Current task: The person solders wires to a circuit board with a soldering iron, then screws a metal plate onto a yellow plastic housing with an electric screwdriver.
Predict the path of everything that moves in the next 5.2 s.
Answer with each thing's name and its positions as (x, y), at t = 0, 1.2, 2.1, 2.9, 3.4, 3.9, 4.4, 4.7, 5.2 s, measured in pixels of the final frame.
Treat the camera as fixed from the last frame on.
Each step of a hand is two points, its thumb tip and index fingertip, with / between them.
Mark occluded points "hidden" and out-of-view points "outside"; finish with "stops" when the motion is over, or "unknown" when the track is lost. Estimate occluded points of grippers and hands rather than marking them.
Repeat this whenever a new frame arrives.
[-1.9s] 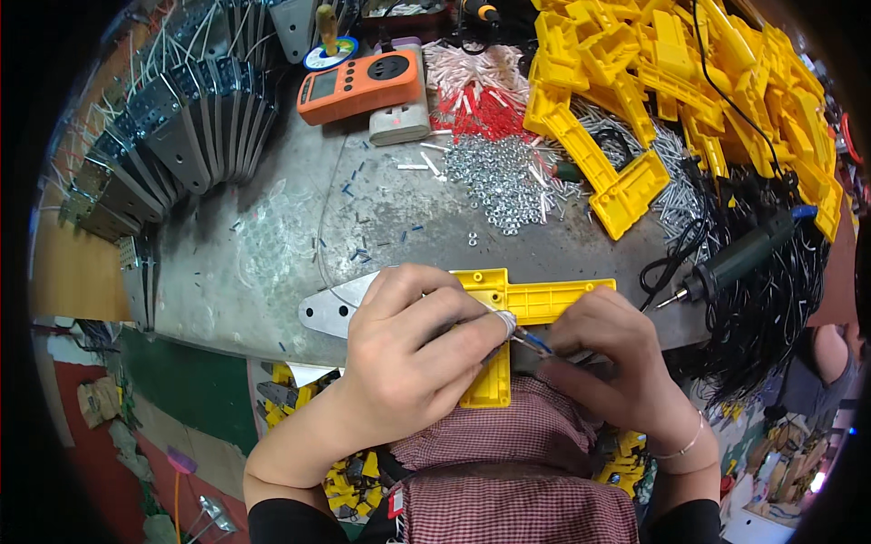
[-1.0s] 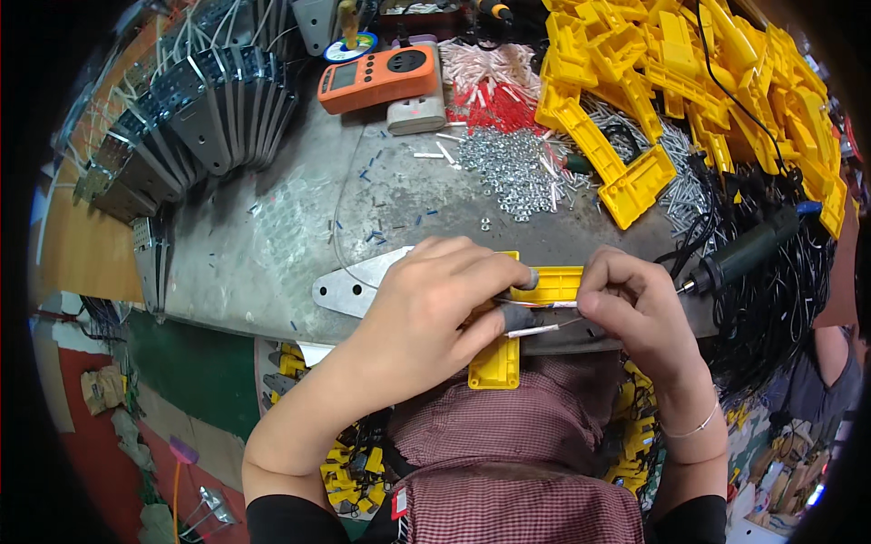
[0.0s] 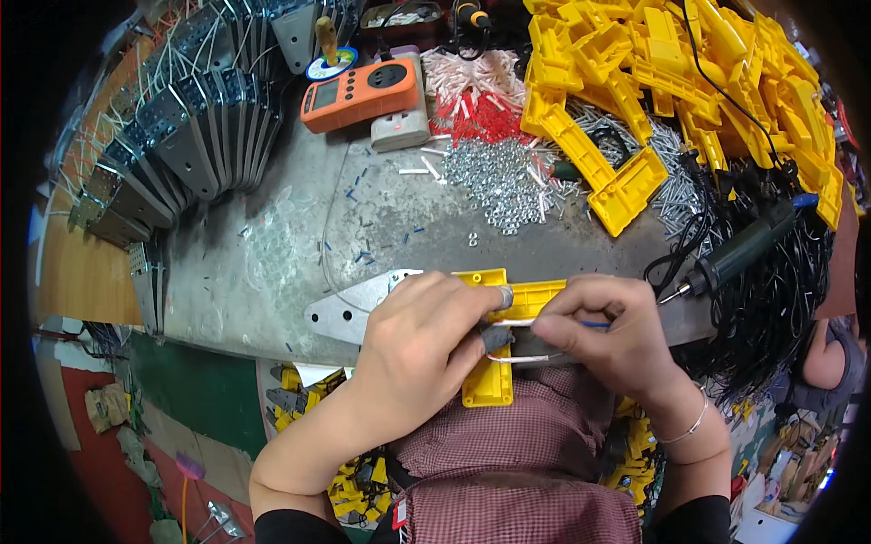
pointed metal heating plate: (347, 313) (368, 294) (371, 285) (373, 197) (408, 244) (429, 271) (440, 342) (435, 338) (412, 318)
yellow housing half with wires: (497, 310) (500, 317) (495, 315) (503, 282) (503, 282) (602, 266) (521, 330) (513, 332) (510, 316)
small green and orange screwdriver: (566, 170) (649, 148) (661, 284) hidden hidden (791, 207) (703, 220) (667, 227) (667, 227)
black power cord: (670, 264) (634, 330) stops
left hand: (475, 333)/(490, 306) (449, 333)/(457, 323) (486, 336)/(476, 313) (614, 222)/(562, 169) (579, 253)/(511, 147) (533, 325)/(556, 230) (429, 366)/(459, 282) (420, 366)/(446, 285) (502, 419)/(524, 361)
right hand: (537, 327)/(545, 320) (633, 164)/(640, 125) (682, 287)/(634, 339) (601, 248)/(594, 268) (575, 307)/(587, 348) (798, 141)/(776, 232) (675, 229)/(677, 192) (633, 302)/(635, 284) (555, 329)/(531, 307)

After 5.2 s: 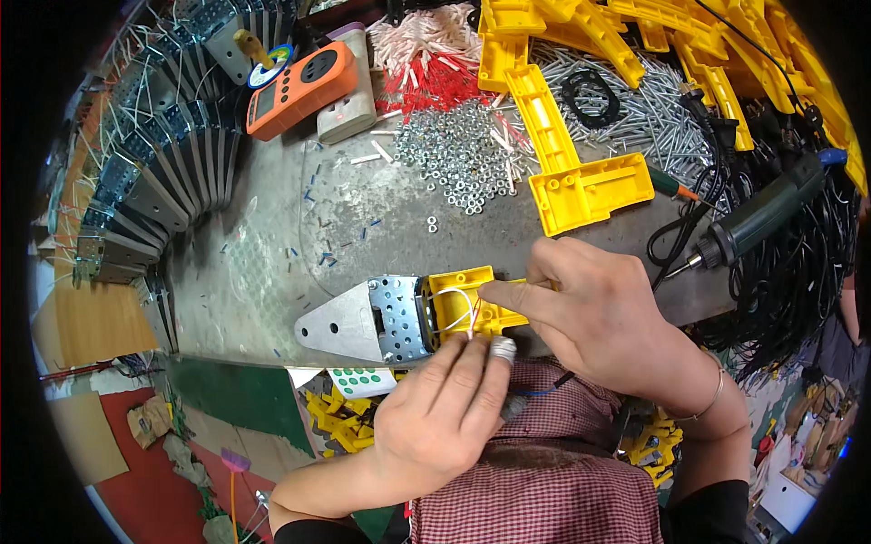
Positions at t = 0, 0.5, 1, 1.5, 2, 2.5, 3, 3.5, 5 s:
yellow housing half with wires: (479, 306) (492, 303) (488, 299) (491, 300) (490, 309) (500, 302) (497, 293) (502, 306) (481, 295)
black power cord: (563, 379) (563, 379) (563, 379) (563, 379) (563, 379) (623, 321) (611, 279) (609, 296) (664, 232)
left hand: (485, 412)/(498, 355) (491, 384)/(491, 346) (488, 396)/(494, 342) (494, 387)/(500, 347) (476, 371)/(484, 350) (484, 403)/(496, 344) (495, 362)/(520, 330) (484, 359)/(499, 323) (487, 365)/(496, 323)
right hand: (532, 317)/(503, 293) (593, 299)/(559, 271) (593, 331)/(575, 300) (540, 331)/(507, 309) (745, 174)/(743, 159) (647, 320)/(640, 301) (627, 298)/(630, 275) (622, 308)/(630, 284) (554, 316)/(567, 265)

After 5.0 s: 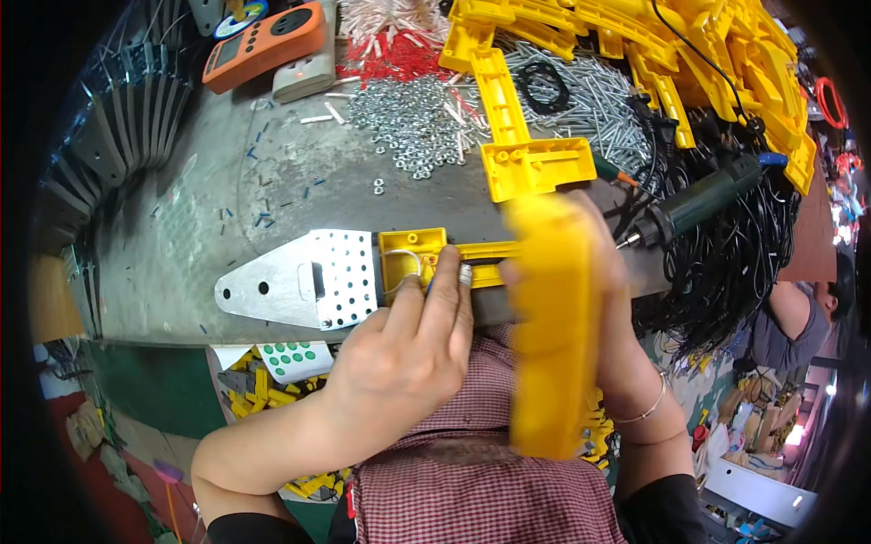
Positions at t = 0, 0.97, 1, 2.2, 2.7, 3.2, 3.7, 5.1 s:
yellow housing cover: (551, 313) (443, 273) (443, 272) (466, 273) (466, 272) (439, 271) (458, 273) (466, 265)
small silver screw: hidden hidden hidden hidden (430, 197) (434, 211) (438, 225) (438, 225)
small silver screw: hidden hidden hidden hidden hidden hidden (560, 206) (564, 237)
left hand: (436, 334)/(446, 289) (452, 372)/(453, 352) (450, 375)/(449, 350) (457, 356)/(472, 339) (462, 359)/(478, 343) (468, 361)/(479, 333) (459, 364)/(476, 335) (380, 194)/(414, 162)
right hand: (508, 279)/(526, 225) (507, 289)/(489, 241) (513, 286)/(492, 237) (522, 145)/(506, 122) (437, 206)/(436, 204) (460, 226)/(443, 221) (568, 230)/(536, 199) (567, 173)/(566, 165)

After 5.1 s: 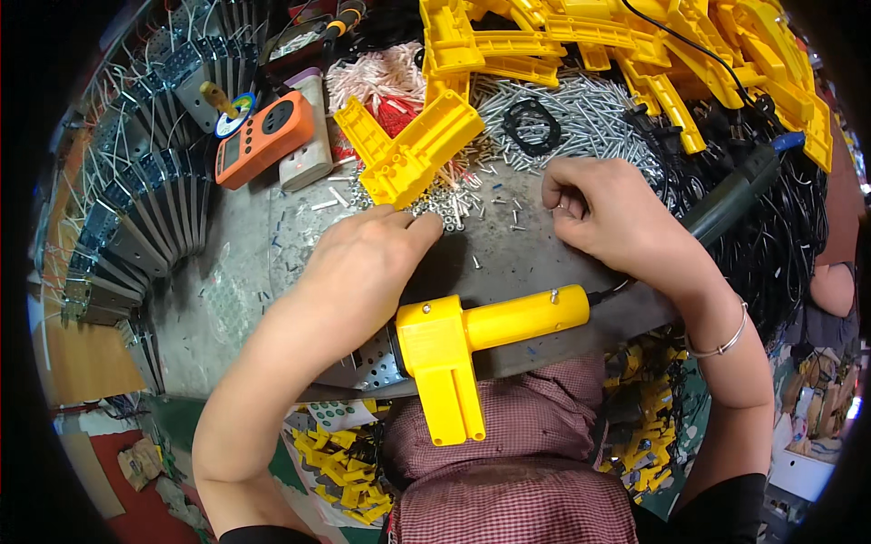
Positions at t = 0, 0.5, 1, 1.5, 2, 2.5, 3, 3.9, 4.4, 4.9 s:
pointed metal heating plate: (370, 364) (370, 364) (370, 364) (370, 364) (370, 364) (345, 349) stops
yellow housing cover: (456, 340) (456, 340) (457, 334) (459, 335) (456, 335) (409, 324) (422, 324) (420, 320) (425, 324) (430, 319)
dark green electric screwdriver: (728, 199) (728, 199) (728, 199) (728, 199) (728, 199) (728, 199) (725, 206) (774, 242) (696, 271) (688, 331)
left hand: (390, 267)/(415, 233) (336, 303)/(364, 249) (425, 461)/(435, 432) (432, 459)/(434, 430) (414, 444)/(401, 396) (515, 345)/(554, 286) (518, 348)/(546, 289) (533, 325)/(546, 292) (537, 333)/(546, 292) (537, 327)/(549, 284)
right hand: (564, 216)/(563, 207) (535, 230)/(530, 214) (502, 443)/(494, 433) (593, 355)/(601, 348) (600, 340)/(610, 335) (558, 341)/(562, 327) (711, 245)/(732, 218) (830, 273)/(780, 134) (776, 377)/(723, 232) (771, 379)/(704, 210)

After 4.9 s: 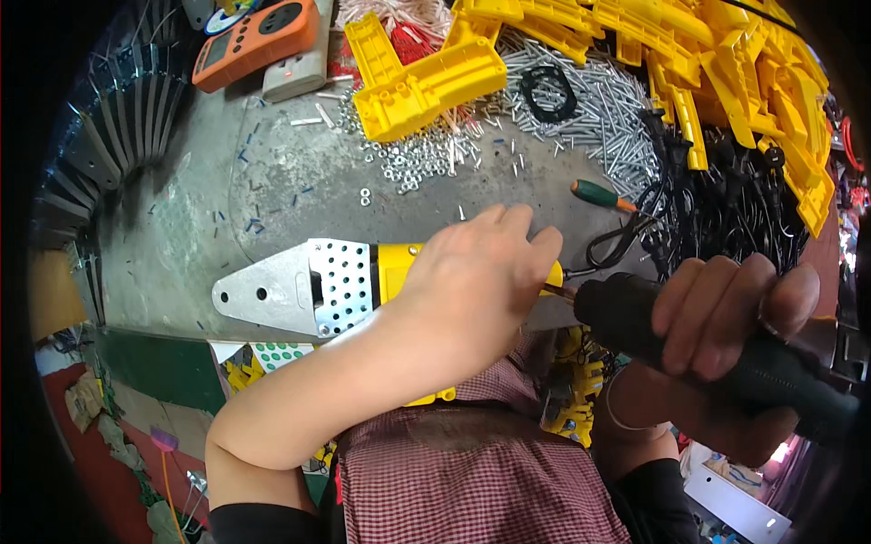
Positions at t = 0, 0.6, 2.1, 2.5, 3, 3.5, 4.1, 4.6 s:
pointed metal heating plate: (299, 288) (296, 305) (311, 264) (307, 273) (306, 277) (312, 306) (344, 312) (337, 323)
yellow housing cover: (399, 269) (403, 279) (459, 229) (460, 243) (460, 242) (465, 272) (429, 297) (418, 306)
dark green electric screwdriver: (714, 351) (689, 333) (324, 517) (462, 538) (580, 462) (670, 466) (633, 241) (637, 256)
left hand: (509, 298)/(533, 257) (513, 293)/(552, 225) (462, 319)/(495, 289) (443, 322)/(487, 290) (466, 329)/(479, 298) (471, 379)/(490, 324) (363, 337)/(353, 266) (369, 338)/(351, 269)
right hand: (764, 407)/(729, 240) (762, 424)/(724, 262) outside/(228, 469) outside outside/(552, 528) unknown

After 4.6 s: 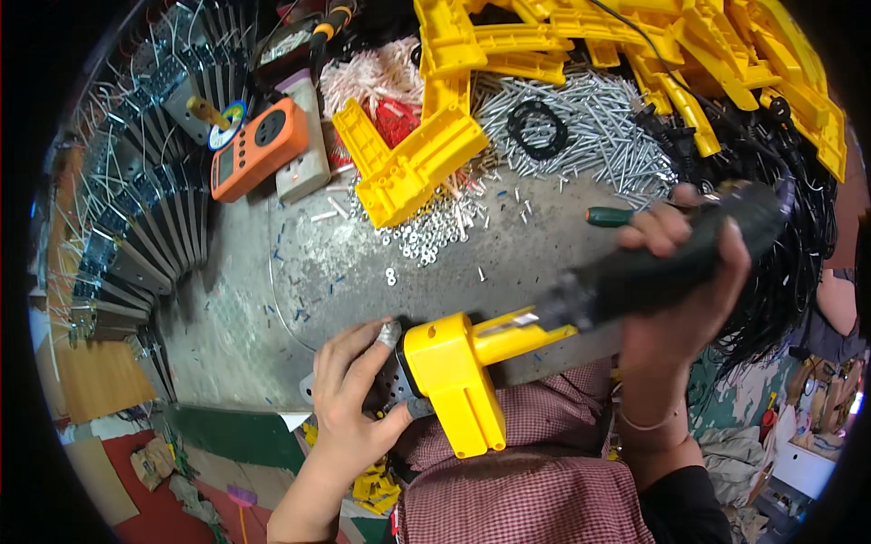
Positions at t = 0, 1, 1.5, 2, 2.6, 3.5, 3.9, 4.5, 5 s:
pointed metal heating plate: (391, 384) (390, 375) (388, 367) (371, 376) (339, 392) (341, 383) (341, 383) (387, 385) (393, 382)
yellow housing cover: (460, 360) (464, 345) (463, 346) (497, 452) (473, 425) (511, 334) (500, 349) (466, 361) (471, 358)
dark green electric screwdriver: (667, 267) (748, 211) (748, 211) (748, 211) (748, 211) (737, 231) (755, 307) (662, 272) (637, 263)
long silver bolt: hidden hidden hidden (512, 379) hidden hidden hidden (487, 375) (487, 375)
left hand: (420, 395)/(391, 338) (412, 384)/(384, 329) (406, 383)/(387, 325) (460, 436)/(465, 398) (520, 344)/(563, 314) (514, 345)/(509, 312) (488, 331)/(488, 297) (416, 405)/(391, 339) (414, 399)/(396, 343)
right hand: (742, 228)/(685, 188) (612, 150)/(603, 137) (629, 138)/(625, 130) (516, 389)/(490, 350) (536, 357)/(552, 324) (726, 236)/(755, 232) (797, 280)/(786, 253) (735, 230)/(692, 192) (720, 221)/(678, 191)

